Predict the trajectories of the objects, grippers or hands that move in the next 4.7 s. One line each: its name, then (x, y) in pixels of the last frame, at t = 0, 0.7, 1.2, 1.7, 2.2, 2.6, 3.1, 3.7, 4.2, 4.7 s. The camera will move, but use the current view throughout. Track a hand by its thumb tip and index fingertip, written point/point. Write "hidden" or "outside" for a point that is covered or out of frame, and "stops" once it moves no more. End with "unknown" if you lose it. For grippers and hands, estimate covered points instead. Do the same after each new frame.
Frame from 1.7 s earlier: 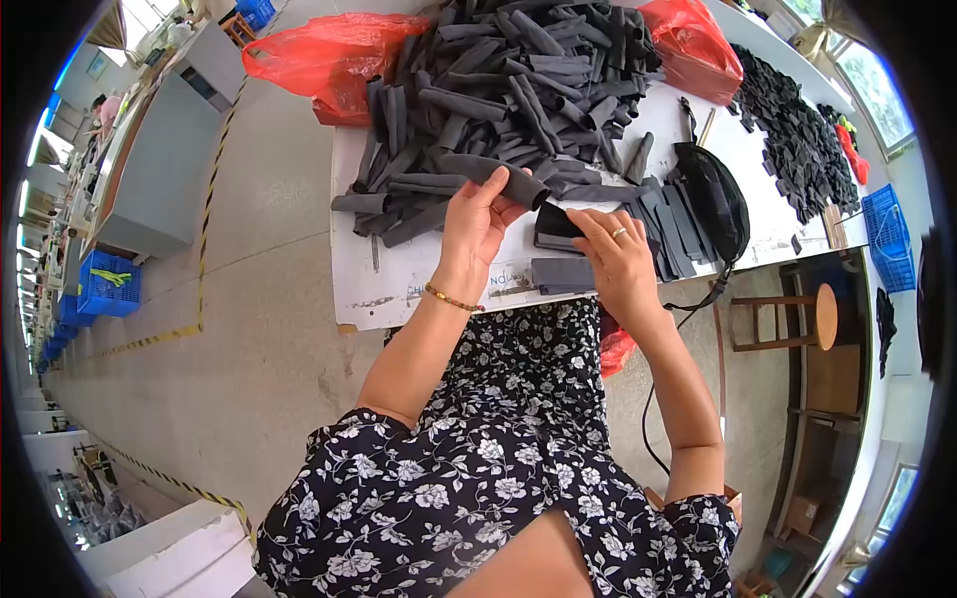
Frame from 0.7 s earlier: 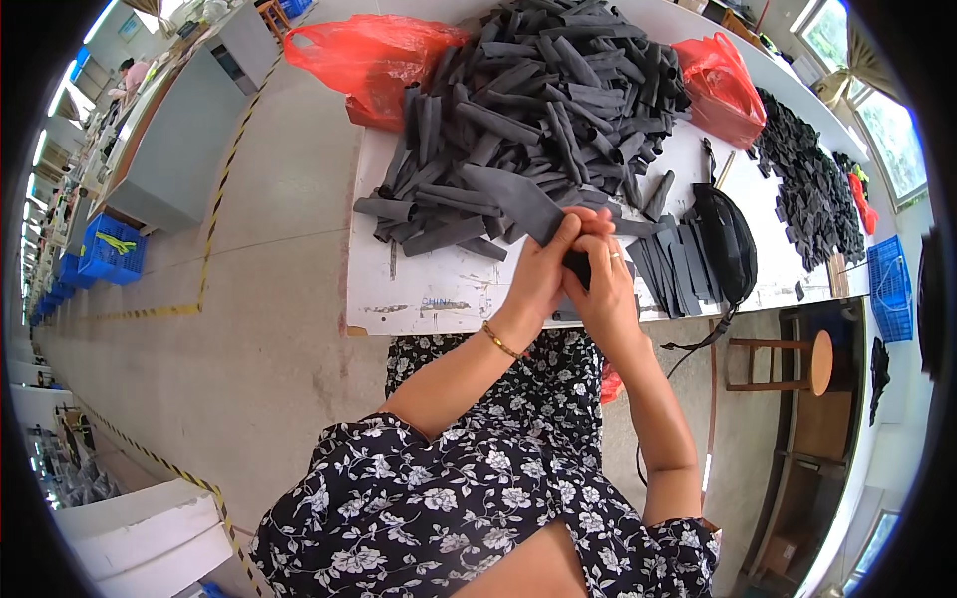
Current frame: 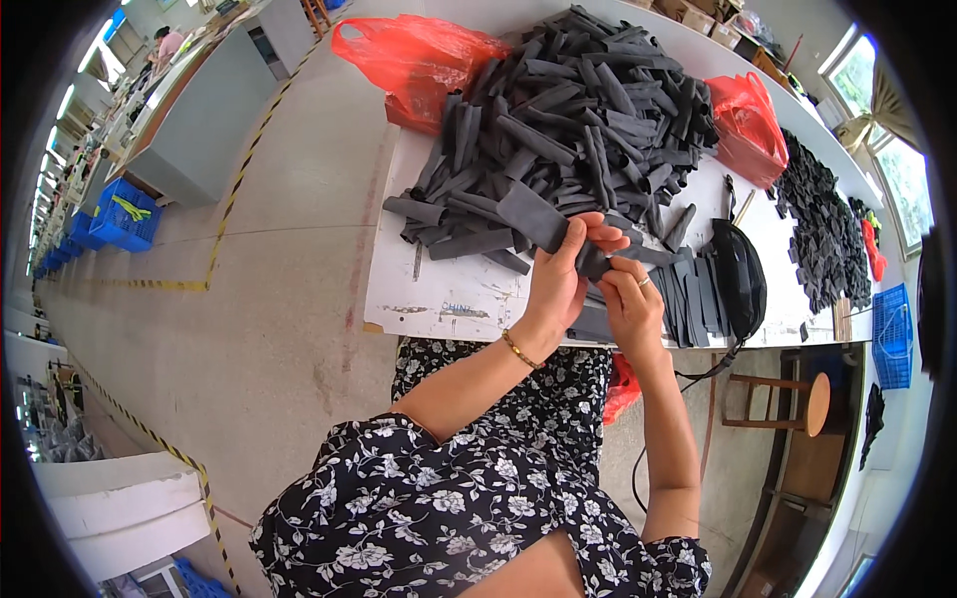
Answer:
gray fabric sleeve: (553, 230) (552, 228) (556, 240) (582, 246) (602, 293) stops
gray fabric sleeve: hidden hidden hidden hidden (575, 227) (559, 211) (556, 218) (588, 240) (560, 213) (559, 217)
flat black insert strip: hidden hidden hidden hidden hidden (684, 288) (694, 284) (628, 257) (645, 282) (649, 273)
left hand: (575, 219)/(599, 220) (573, 217)/(599, 215) (543, 215)/(576, 191) (530, 210)/(537, 199) (564, 245)/(558, 231) (553, 218)/(546, 218) (556, 219)/(565, 222) (591, 241)/(600, 236) (569, 209)/(579, 207) (570, 216)/(576, 211)
right hand: (602, 283)/(608, 277) (601, 280)/(607, 272) (615, 254)/(613, 258) (635, 256)/(636, 260) (679, 295)/(690, 296) (682, 307)/(690, 304) (688, 305)/(691, 302) (629, 278)/(637, 268) (637, 294)/(648, 261) (644, 284)/(646, 259)

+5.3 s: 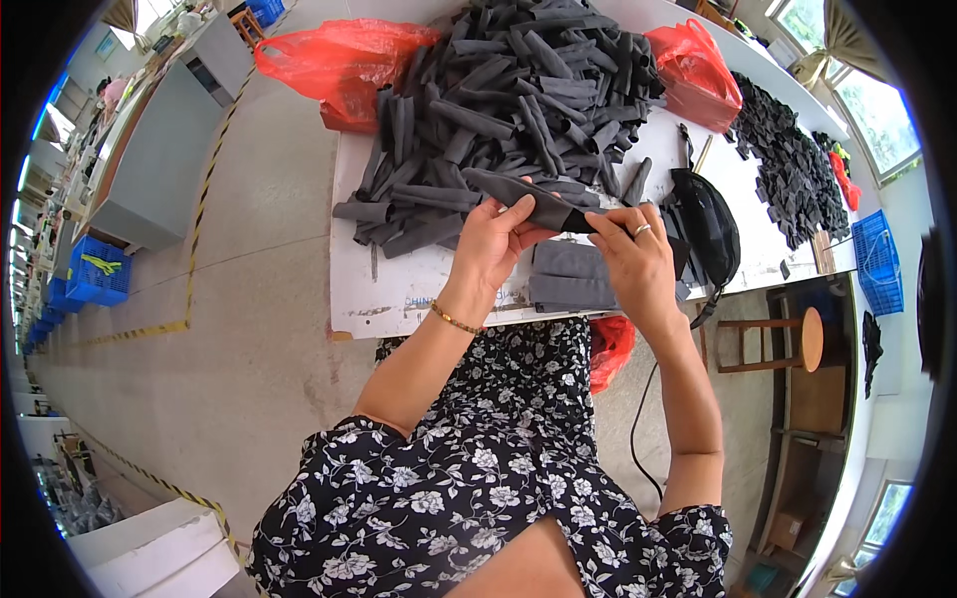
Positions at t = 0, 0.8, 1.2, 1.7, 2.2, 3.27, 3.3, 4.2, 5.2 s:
gray fabric sleeve: (522, 199) (495, 187) (497, 192) (506, 210) (513, 208) (524, 224) (524, 225) (578, 227) (574, 260)
flat black insert strip: (616, 233) (563, 247) (554, 251) hidden hidden hidden hidden hidden hidden
left hand: (529, 197)/(535, 183) (542, 200)/(561, 199) (540, 198)/(558, 194) (510, 182)/(531, 177) (518, 184)/(541, 179) (467, 201)/(473, 192) (468, 201)/(473, 192) (421, 180)/(435, 177) (435, 240)/(428, 232)
right hand: (599, 242)/(593, 219) (560, 261)/(570, 235) (545, 256)/(552, 233) (568, 253)/(569, 244) (577, 244)/(576, 237) (580, 238)/(586, 232) (579, 237)/(585, 232) (622, 233)/(622, 235) (656, 248)/(658, 244)

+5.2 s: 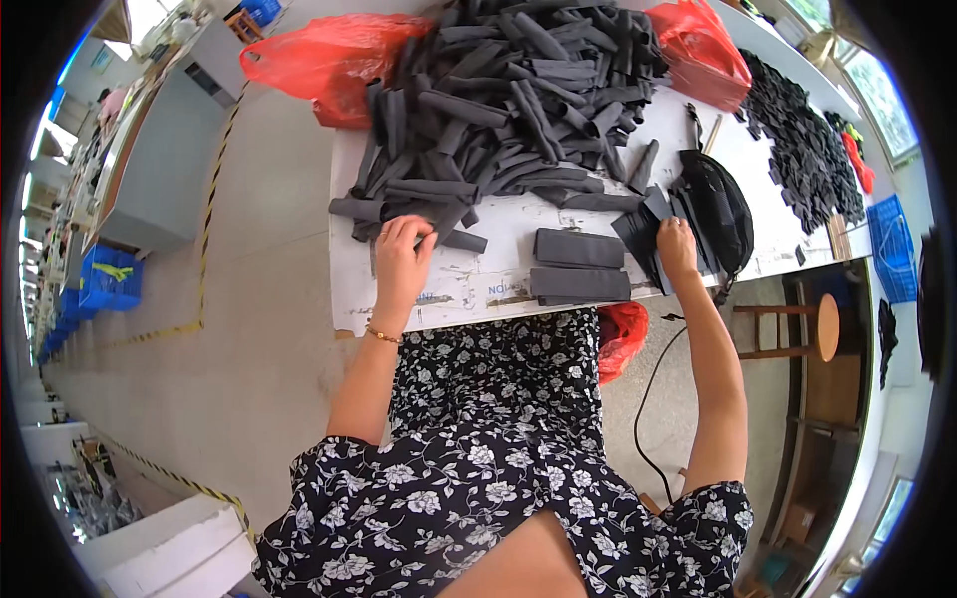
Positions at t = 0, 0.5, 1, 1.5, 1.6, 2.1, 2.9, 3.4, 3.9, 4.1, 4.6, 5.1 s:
gray fabric sleeve: (434, 226) (466, 199) (479, 195) (491, 200) (476, 196) (454, 200) (477, 213) (477, 212) (483, 209) (479, 208) (460, 192) (518, 219)
flat black insert strip: (662, 212) (669, 209) (564, 248) (559, 231) (545, 225) (535, 246) hidden hidden hidden hidden hidden hidden
left hand: (431, 233)/(423, 226) (463, 198)/(478, 197) (482, 191)/(491, 188) (508, 205)/(503, 192) (505, 209)/(490, 190) (510, 200)/(533, 198) (504, 191)/(531, 187) (510, 194)/(537, 193) (506, 190)/(535, 187) (503, 191)/(533, 185) (470, 174)/(505, 152) (464, 200)/(472, 190)
right hand: (666, 232)/(668, 228) (680, 216)/(682, 193) (565, 265)/(568, 233) (559, 246)/(558, 216) (550, 247)/(555, 210) (534, 258)/(543, 230) (557, 247)/(560, 240) (558, 245)/(558, 239) (559, 241)/(558, 235) (552, 244)/(552, 234) (554, 199)/(546, 208) (587, 222)/(596, 223)

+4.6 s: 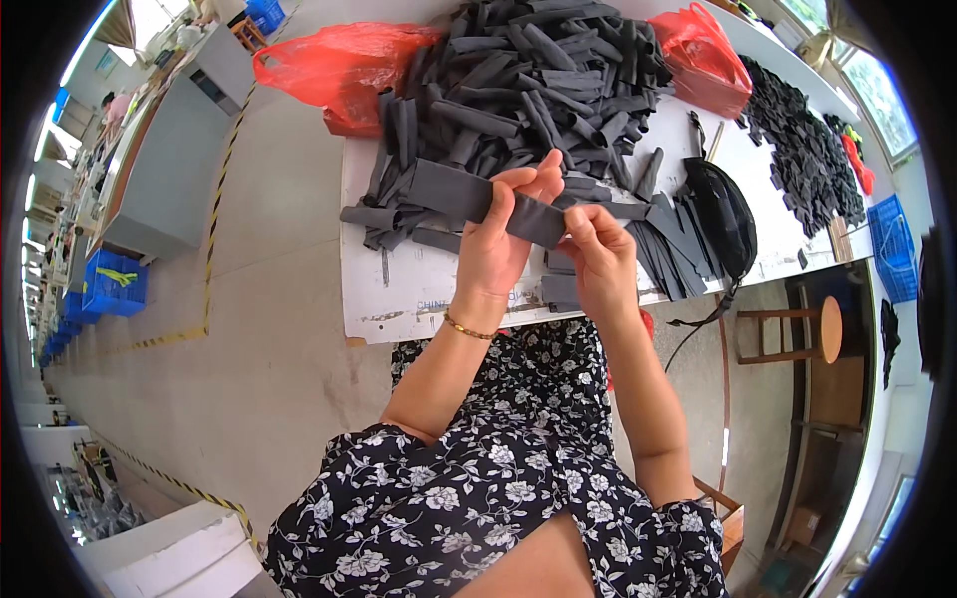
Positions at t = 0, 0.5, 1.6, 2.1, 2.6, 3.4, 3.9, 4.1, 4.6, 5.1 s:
gray fabric sleeve: (487, 202) (539, 230) (587, 261) stops
gray fabric sleeve: (438, 239) (438, 239) (480, 241) (487, 209) (497, 202) (515, 215) (481, 199) (464, 210) (470, 216) (483, 224)
flat black insert strip: hidden hidden (668, 226) (639, 228) (583, 266) (607, 248) (554, 253) (546, 252) (551, 250) hidden
left hand: (495, 185)/(528, 164) (484, 210)/(492, 201) (453, 250)/(456, 238) (467, 201)/(482, 210) (499, 204)/(500, 201) (525, 209)/(522, 200) (542, 212)/(557, 198) (524, 206)/(544, 203) (525, 212)/(547, 208) (499, 195)/(528, 187)
right hand: (573, 211)/(565, 220) (602, 234)/(611, 235) (669, 249)/(669, 241) (634, 245)/(642, 233) (582, 288)/(586, 247) (592, 257)/(587, 232) (544, 269)/(561, 240) (545, 267)/(559, 240) (559, 274)/(565, 264) (560, 269)/(569, 261)

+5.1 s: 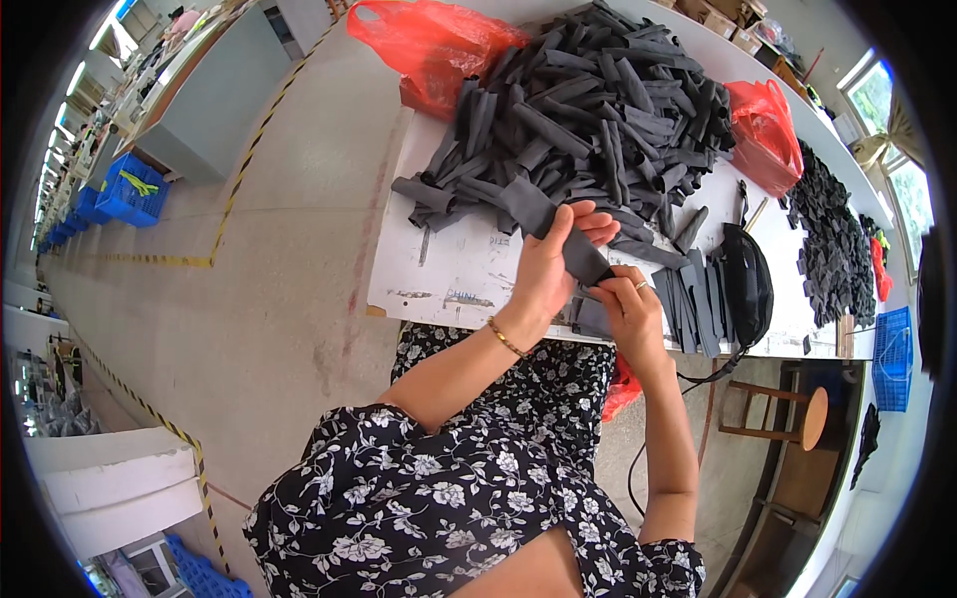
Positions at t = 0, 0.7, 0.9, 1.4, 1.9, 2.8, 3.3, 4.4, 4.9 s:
gray fabric sleeve: (555, 230) (551, 240) (556, 237) (575, 241) (580, 244) (570, 248) (571, 246) (647, 295) (647, 295)
gray fabric sleeve: (422, 193) (422, 193) (422, 193) (422, 193) (422, 193) (422, 193) (422, 193) (412, 198) (400, 207)
left hand: (564, 208)/(590, 208) (570, 226)/(599, 231) (566, 219)/(594, 221) (529, 211)/(547, 194) (524, 206)/(530, 194) (518, 203)/(523, 189) (551, 233)/(551, 239) (417, 186)/(411, 208) (402, 208)/(405, 211)
right hand: (597, 293)/(608, 287) (601, 288)/(607, 284) (599, 285)/(613, 281) (618, 263)/(626, 258) (631, 264)/(632, 253) (596, 265)/(575, 261) (591, 277)/(600, 256) (693, 294)/(710, 292) (689, 320)/(691, 317)

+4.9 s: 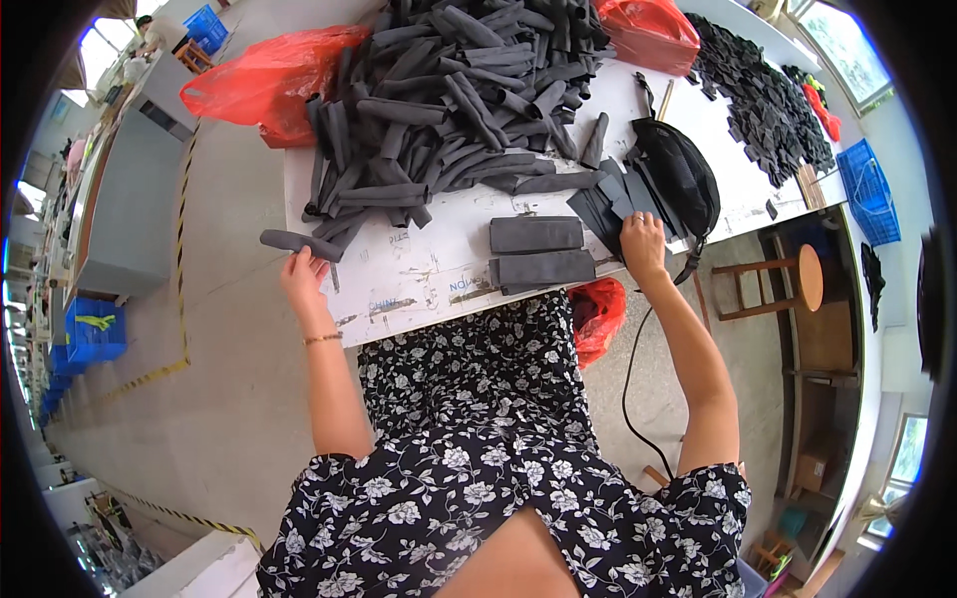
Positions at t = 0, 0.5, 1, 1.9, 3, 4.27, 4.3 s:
gray fabric sleeve: (302, 244) (414, 200) (458, 196) (434, 200) (409, 213) stops
flat black insert strip: (625, 203) (591, 191) (497, 213) (525, 219) (491, 231) hidden hidden
left hand: (302, 245)/(307, 246) (403, 204)/(417, 207) (444, 198)/(466, 190) (437, 195)/(441, 186) (459, 203)/(484, 194) (428, 197)/(457, 180) (422, 197)/(453, 179)
right hand: (629, 229)/(630, 225) (592, 198)/(592, 189) (486, 247)/(493, 235) (526, 230)/(519, 215) (493, 250)/(495, 236) (485, 241)/(495, 229) (480, 241)/(492, 228)

